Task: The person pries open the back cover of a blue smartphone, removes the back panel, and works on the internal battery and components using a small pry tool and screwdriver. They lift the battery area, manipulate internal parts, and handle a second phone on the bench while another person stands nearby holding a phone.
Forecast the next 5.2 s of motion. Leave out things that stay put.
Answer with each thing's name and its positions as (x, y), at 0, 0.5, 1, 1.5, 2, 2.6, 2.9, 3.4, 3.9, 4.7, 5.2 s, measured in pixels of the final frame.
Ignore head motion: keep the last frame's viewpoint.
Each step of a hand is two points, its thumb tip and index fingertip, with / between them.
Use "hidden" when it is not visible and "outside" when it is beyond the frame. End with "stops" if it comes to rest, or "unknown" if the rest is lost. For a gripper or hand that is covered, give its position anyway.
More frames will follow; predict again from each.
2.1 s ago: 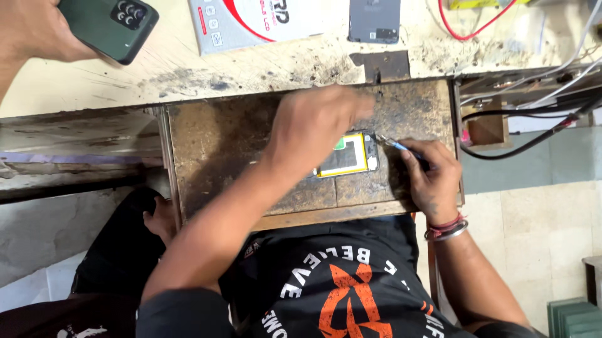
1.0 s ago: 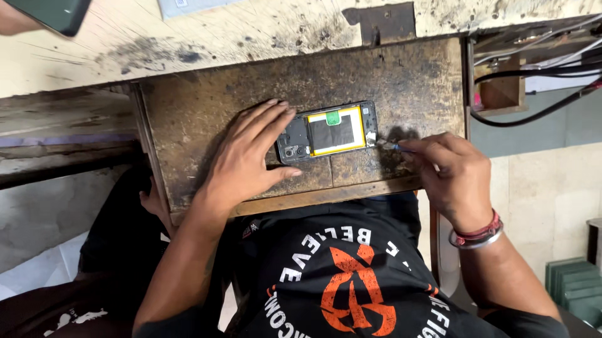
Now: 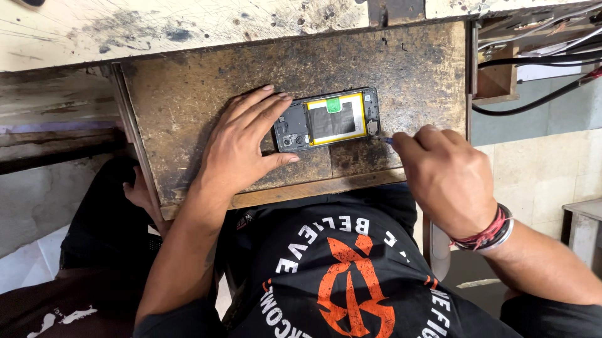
small blue-handled screwdriver: (391, 142) (390, 140) (389, 138) (388, 136) (398, 133) (409, 131) (410, 116) (393, 114) (392, 116) (394, 116) (371, 117)
left hand: (295, 165)/(287, 97) (293, 163)/(286, 96) (293, 163)/(286, 98) (293, 164)/(286, 97) (294, 164)/(287, 97) (353, 145)/(359, 133) (361, 137)/(367, 134) (369, 137)/(364, 133) (383, 8)/(383, 1) outside (286, 162)/(271, 91)
right hand: (407, 154)/(394, 138) (394, 156)/(395, 147) (403, 152)/(395, 139) (408, 153)/(390, 131) (414, 150)/(404, 141) (412, 137)/(410, 124) (413, 119)/(416, 107) (394, 119)/(396, 106) (390, 120)/(392, 107) (393, 120)/(394, 108) (381, 123)/(375, 112)

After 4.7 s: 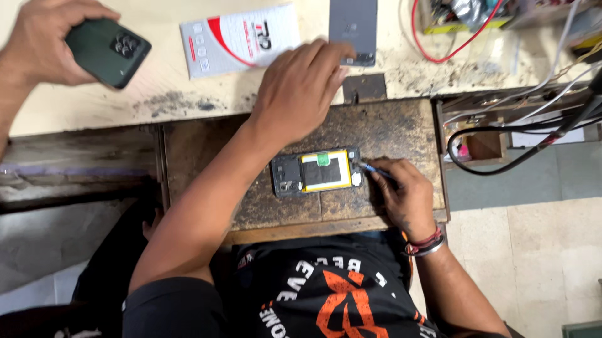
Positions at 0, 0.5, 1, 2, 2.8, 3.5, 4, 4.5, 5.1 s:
small blue-handled screwdriver: (374, 170) (352, 170) (312, 158) hidden hidden (319, 150) (313, 157) (303, 169) (314, 176)
left hand: (339, 72)/(342, 58) (283, 205)/(273, 147) (284, 204)/(273, 148) (283, 205)/(272, 149) (282, 205)/(281, 166) (284, 200)/(276, 156) (282, 188)/(277, 160) (280, 184)/(274, 165) (277, 178)/(277, 171)
right hand: (374, 174)/(374, 163) (360, 175)/(355, 166) (331, 164)/(316, 155) (311, 164)/(314, 158) (311, 171)/(311, 165) (324, 163)/(302, 158) (322, 160)/(317, 152) (310, 171)/(308, 163) (331, 179)/(321, 173)

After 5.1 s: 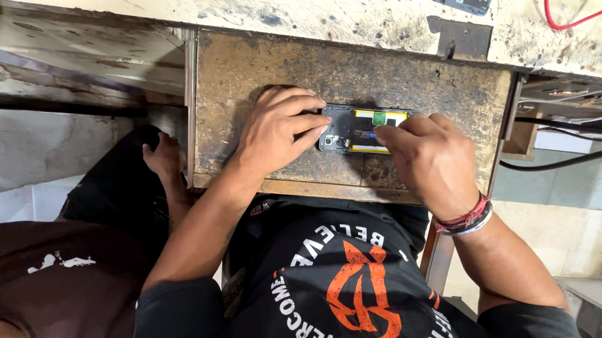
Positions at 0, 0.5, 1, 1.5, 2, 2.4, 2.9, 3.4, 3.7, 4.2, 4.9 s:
small blue-handled screwdriver: (372, 135) hidden hidden hidden (374, 118) (372, 121) (370, 125) (367, 130) (378, 143) hidden hidden
right hand: (392, 142)/(381, 134) (374, 156)/(369, 142) (368, 154)/(369, 146) (369, 152)/(368, 142) (375, 144)/(372, 136) (371, 151)/(368, 143) (383, 145)/(374, 135) (368, 137)/(368, 123) (382, 149)/(378, 138) (382, 172)/(366, 150) (369, 171)/(373, 167)

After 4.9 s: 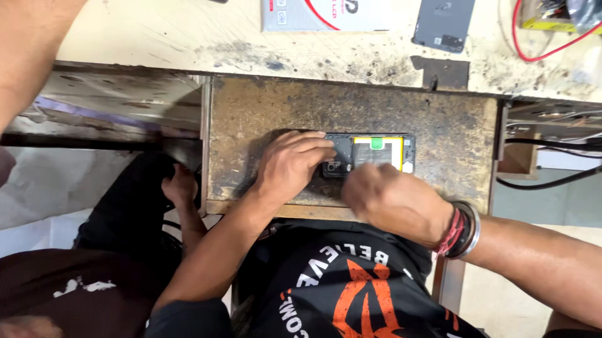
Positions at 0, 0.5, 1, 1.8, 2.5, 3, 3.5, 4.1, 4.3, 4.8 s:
small blue-handled screwdriver: hidden hidden hidden (365, 165) (378, 159) (423, 155) (420, 155) (377, 156) (356, 142) hidden
left hand: (320, 157)/(330, 154) (319, 156)/(330, 152) (318, 155)/(329, 152) (327, 150)/(329, 144) (326, 150)/(338, 143) outside unknown
right hand: (369, 193)/(372, 189) (367, 197)/(367, 190) (376, 193)/(368, 182) (382, 175)/(371, 163) (386, 165)/(385, 156) (426, 159)/(427, 151) (424, 159)/(426, 152) (391, 162)/(384, 151) (371, 148)/(360, 137) (351, 151)/(350, 146)

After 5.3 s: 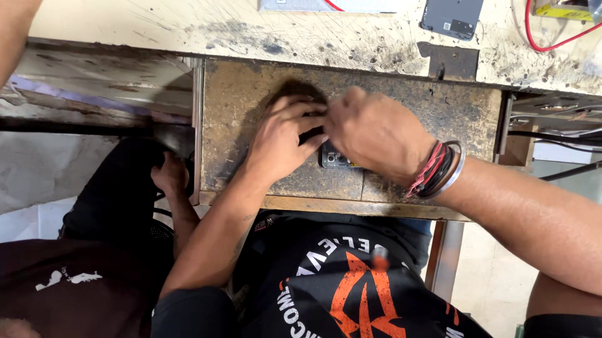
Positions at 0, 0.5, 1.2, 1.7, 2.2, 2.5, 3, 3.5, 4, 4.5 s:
small blue-handled screwdriver: hidden hidden hidden (350, 125) (355, 124) (359, 125) (389, 144) (402, 152) (399, 151) (397, 151)
left hand: (321, 140)/(324, 121) (322, 139)/(325, 120) (324, 138)/(326, 120) (327, 139)/(327, 116) (327, 139)/(327, 117) (328, 137)/(327, 118) (323, 125)/(326, 123) (327, 127)/(332, 118) (327, 128)/(333, 115) (415, 40)/(412, 37)
right hand: (346, 133)/(350, 126) (350, 135)/(351, 125) (357, 130)/(351, 121) (372, 128)/(355, 118) (365, 127)/(359, 118) (364, 130)/(363, 121) (393, 147)/(393, 139) (402, 156)/(404, 146) (399, 157)/(401, 146) (397, 157)/(399, 146)

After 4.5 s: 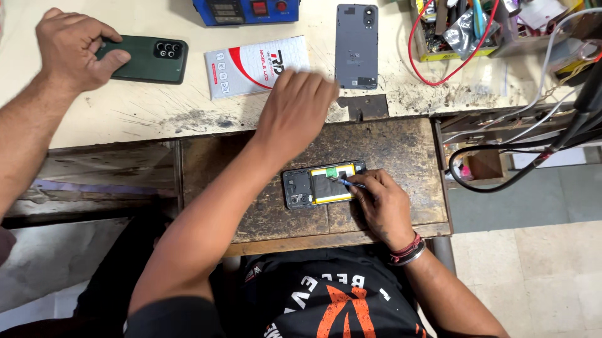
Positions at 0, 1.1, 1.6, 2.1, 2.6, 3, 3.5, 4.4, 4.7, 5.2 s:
small blue-handled screwdriver: (351, 184) (356, 185) (313, 178) (298, 175) hidden hidden hidden hidden hidden hidden
left hand: (329, 98)/(326, 96) (331, 113)/(328, 102) (295, 217)/(280, 161) (295, 215)/(281, 160) (297, 214)/(281, 165) (296, 213)/(280, 166) (295, 212)/(279, 168) (296, 215)/(278, 162) stops
right hand: (353, 189)/(352, 179) (356, 190)/(356, 181) (324, 182)/(318, 174) (310, 179)/(305, 175) (291, 185)/(287, 177) (295, 180)/(294, 169) (286, 186)/(288, 180) (298, 178)/(291, 168) (299, 178)/(290, 171) (300, 179)/(290, 174)

